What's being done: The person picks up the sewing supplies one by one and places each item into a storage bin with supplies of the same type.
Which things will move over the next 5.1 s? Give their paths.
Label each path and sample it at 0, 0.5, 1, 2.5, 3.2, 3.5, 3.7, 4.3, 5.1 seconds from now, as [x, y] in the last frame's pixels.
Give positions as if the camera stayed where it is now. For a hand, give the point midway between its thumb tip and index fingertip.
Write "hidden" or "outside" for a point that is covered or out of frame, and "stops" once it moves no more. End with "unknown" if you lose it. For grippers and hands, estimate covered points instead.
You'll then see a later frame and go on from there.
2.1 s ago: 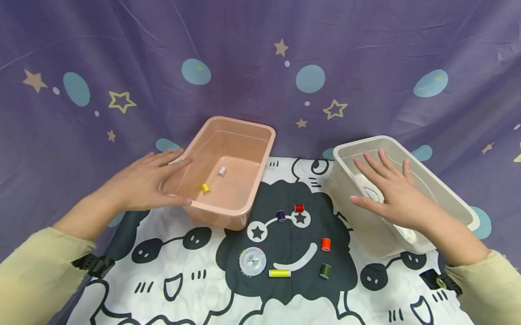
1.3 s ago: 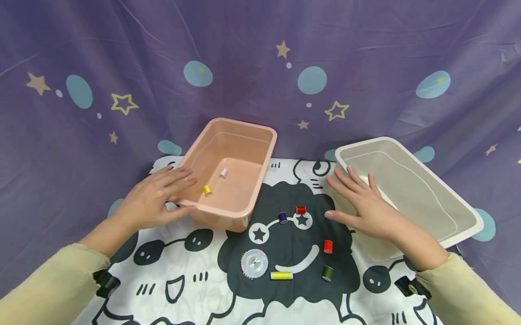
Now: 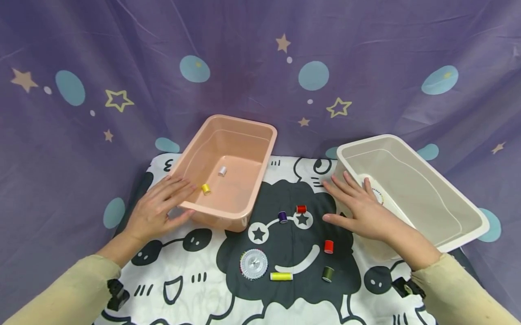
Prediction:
purple thread spool: [282, 217] [282, 217] [282, 217] [282, 217] [282, 217] [282, 217] [282, 217] [282, 214] [279, 205]
right hand: [318, 201] [306, 205] [289, 208] [276, 213] [276, 214] [276, 214] [276, 214] [275, 215] [272, 206]

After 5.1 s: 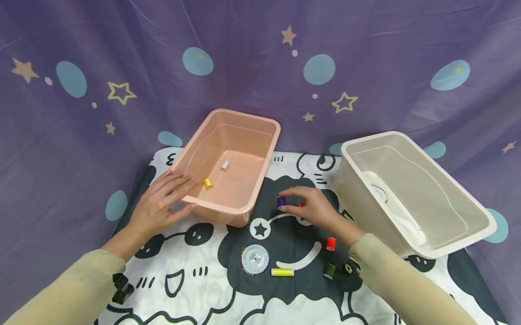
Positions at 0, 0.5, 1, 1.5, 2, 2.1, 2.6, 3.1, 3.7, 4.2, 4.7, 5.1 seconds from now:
purple thread spool: [282, 202] [279, 193] [270, 181] [249, 165] [235, 153] [232, 152] [219, 154] [220, 156] [231, 177] stops
right hand: [275, 202] [274, 194] [263, 181] [242, 165] [226, 155] [223, 154] [211, 158] [213, 158] [219, 152] [240, 150] [259, 145] [277, 141]

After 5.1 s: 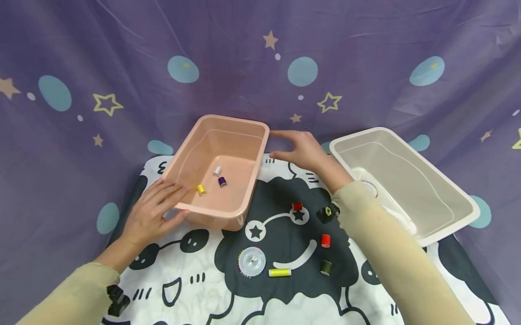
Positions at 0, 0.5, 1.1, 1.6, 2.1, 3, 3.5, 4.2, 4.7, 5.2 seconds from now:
red thread spool: [297, 206] [297, 206] [297, 206] [297, 206] [297, 206] [297, 204] [292, 192] [283, 169] [263, 151] [249, 143]
right hand: [264, 144] [280, 166] [288, 187] [291, 200] [290, 204] [290, 204] [286, 193] [277, 171] [257, 152] [243, 144]

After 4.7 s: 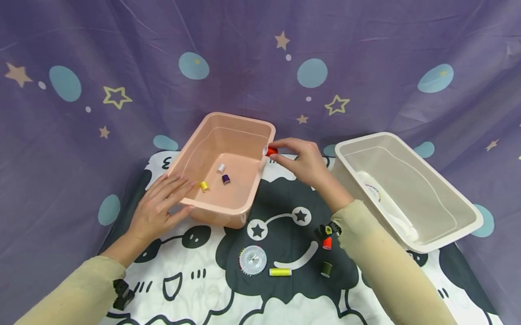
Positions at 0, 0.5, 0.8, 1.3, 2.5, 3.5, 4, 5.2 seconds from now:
red thread spool: [271, 151] [258, 142] [251, 138] [237, 138] [218, 165] [230, 189] stops
right hand: [265, 151] [251, 143] [244, 140] [230, 140] [211, 170] [218, 159] [225, 157] [276, 182]

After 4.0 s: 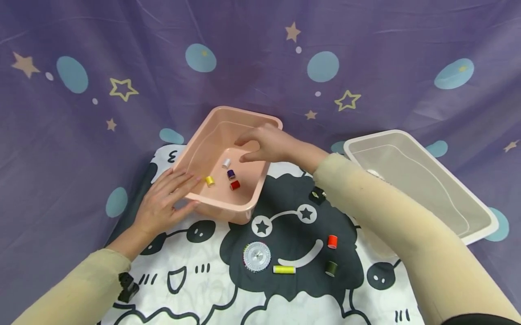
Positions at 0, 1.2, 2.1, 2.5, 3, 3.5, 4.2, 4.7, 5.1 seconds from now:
long yellow thread spool: [284, 269] [284, 269] [284, 269] [284, 269] [284, 269] [284, 269] [286, 265] [285, 259] [286, 243]
right hand: [232, 153] [283, 180] [282, 221] [282, 234] [281, 250] [281, 262] [279, 268] [280, 261] [281, 245]

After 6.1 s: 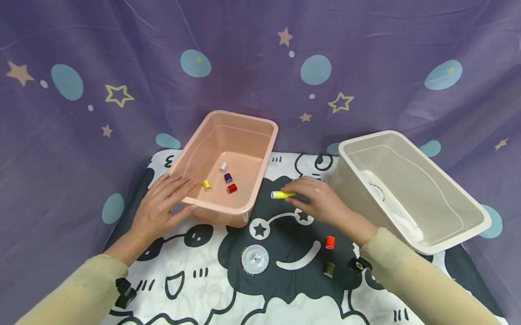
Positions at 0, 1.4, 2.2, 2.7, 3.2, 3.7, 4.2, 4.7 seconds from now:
long yellow thread spool: [283, 194] [249, 155] [232, 152] [229, 156] [226, 157] [245, 178] stops
right hand: [278, 197] [244, 160] [227, 154] [225, 156] [223, 154] [230, 153] [235, 148] [244, 146]

